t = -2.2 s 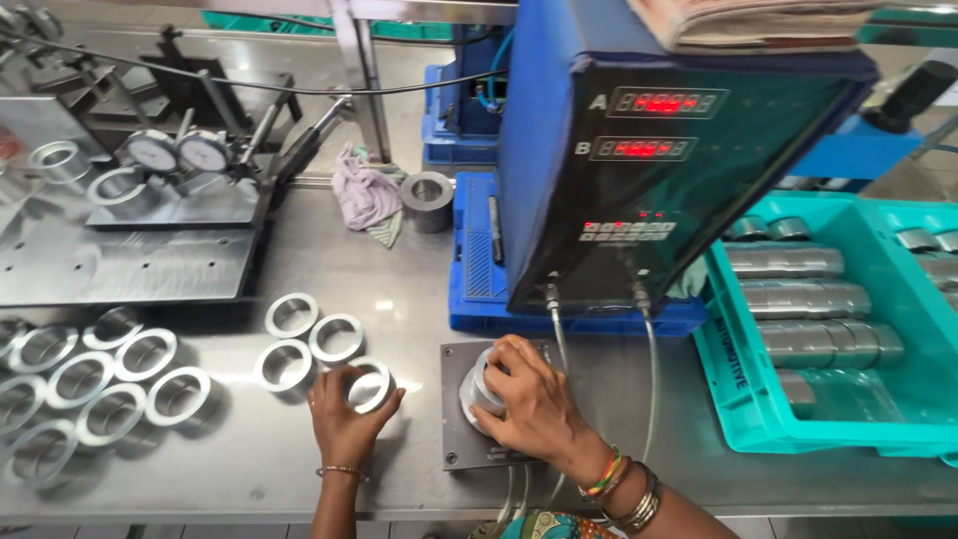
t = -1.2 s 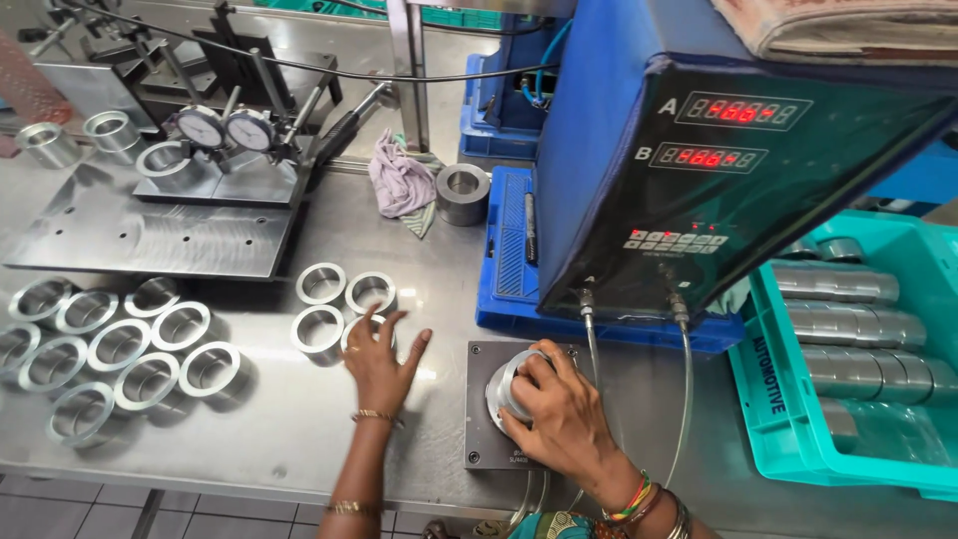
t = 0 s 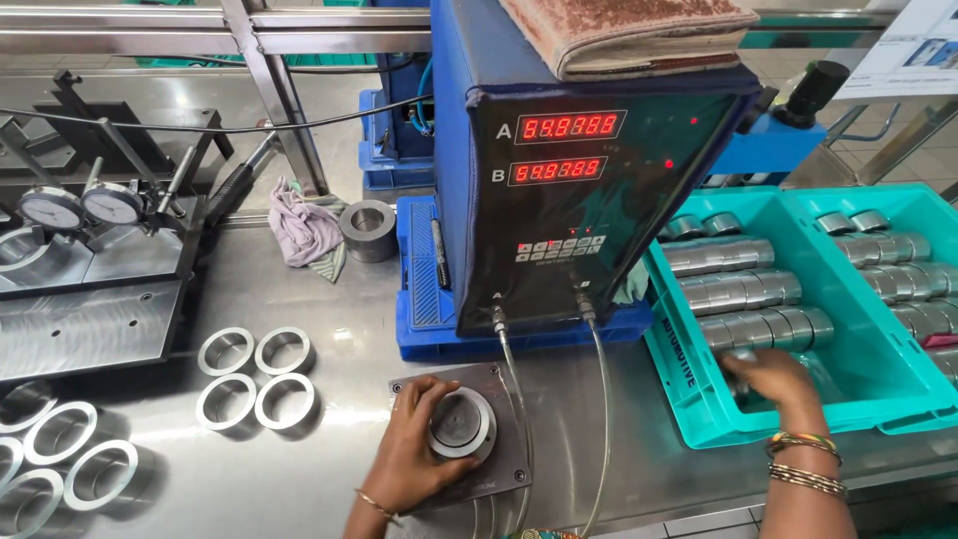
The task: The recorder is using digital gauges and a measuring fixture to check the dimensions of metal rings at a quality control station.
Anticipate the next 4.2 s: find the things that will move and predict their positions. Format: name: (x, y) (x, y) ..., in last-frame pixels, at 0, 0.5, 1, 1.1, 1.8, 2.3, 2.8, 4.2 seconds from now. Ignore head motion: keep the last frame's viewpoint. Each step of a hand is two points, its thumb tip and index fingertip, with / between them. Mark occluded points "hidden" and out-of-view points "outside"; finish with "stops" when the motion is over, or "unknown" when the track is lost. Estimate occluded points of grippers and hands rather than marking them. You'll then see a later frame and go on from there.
shiny metal ring: (460, 422) (448, 414) (316, 409) (307, 430) (250, 424) stops
shiny metal ring: (739, 374) (676, 353) (446, 394) (446, 393) (483, 406) (480, 409) (466, 413) (324, 369)
shiny metal ring: hidden hidden hidden hidden hidden (746, 356) (707, 360) (454, 415)
left hand: (476, 466)/(451, 385) (477, 451)/(453, 380) (362, 417)/(314, 391) (352, 442)/(304, 417) (507, 440)/(469, 372) (496, 452)/(470, 371) (490, 447)/(472, 383) (404, 405)/(367, 371)
right hand: (722, 359)/(749, 367) (700, 341)/(686, 322) (436, 428)/(453, 412) (436, 429)/(451, 414) (730, 363)/(748, 379) (764, 334)/(756, 336) (713, 359)/(698, 335) (715, 332)/(722, 305)

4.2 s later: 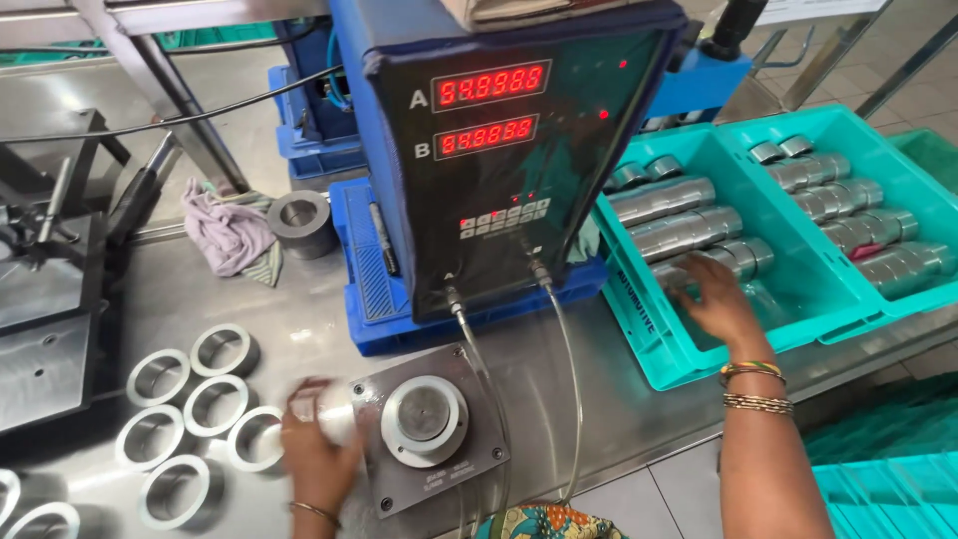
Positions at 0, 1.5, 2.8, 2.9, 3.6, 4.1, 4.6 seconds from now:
shiny metal ring: (425, 416) (272, 443) (224, 450) (239, 448) stops
shiny metal ring: (678, 283) (504, 342) (428, 395) (432, 406) (455, 386) (441, 389) (315, 440)
shiny metal ring: hidden hidden hidden hidden (701, 298) (680, 291) (434, 383)
left hand: (371, 414)/(327, 386) (329, 438)/(271, 418) (305, 401)/(275, 401) (356, 404)/(319, 387) (483, 425)/(453, 353) (471, 413)/(437, 357) (359, 434)/(311, 419)
right hand: (674, 293)/(678, 265) (485, 366)/(502, 332) (417, 416)/(437, 386) (510, 327)/(524, 317) (682, 281)/(682, 297) (692, 281)/(690, 270) (419, 411)/(439, 390)

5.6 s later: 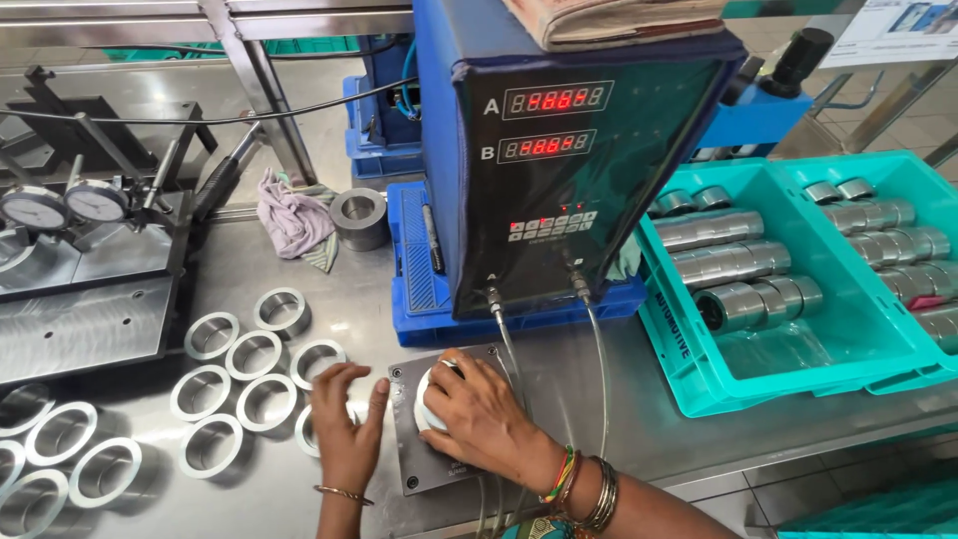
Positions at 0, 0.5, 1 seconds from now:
left hand: (388, 386)/(366, 376) (415, 396)/(418, 384) (412, 399)/(418, 391)

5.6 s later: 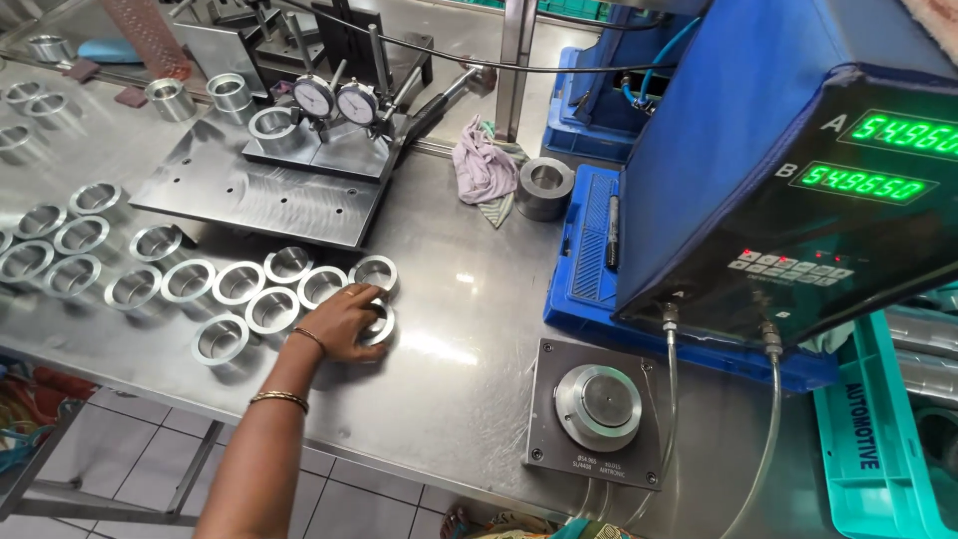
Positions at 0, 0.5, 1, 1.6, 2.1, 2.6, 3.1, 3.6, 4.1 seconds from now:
shiny metal ring: (371, 322) (371, 295) stops
shiny metal ring: (602, 404) (590, 405) (600, 391) (504, 322) (406, 342) (420, 322) stops
shiny metal ring: hidden outside (805, 432) (597, 380) (587, 380) (614, 385) (617, 378) (579, 325) (459, 291)
shiny metal ring: hidden hidden outside outside outside outside outside (881, 402) (657, 363)
left hand: (382, 348)/(369, 325) (591, 444)/(577, 368) (612, 438)/(614, 363) (536, 347)/(507, 309) (436, 360)/(409, 332) (636, 416)/(608, 341) (631, 426)/(629, 342) (607, 358)/(581, 300) (490, 316)/(462, 286)

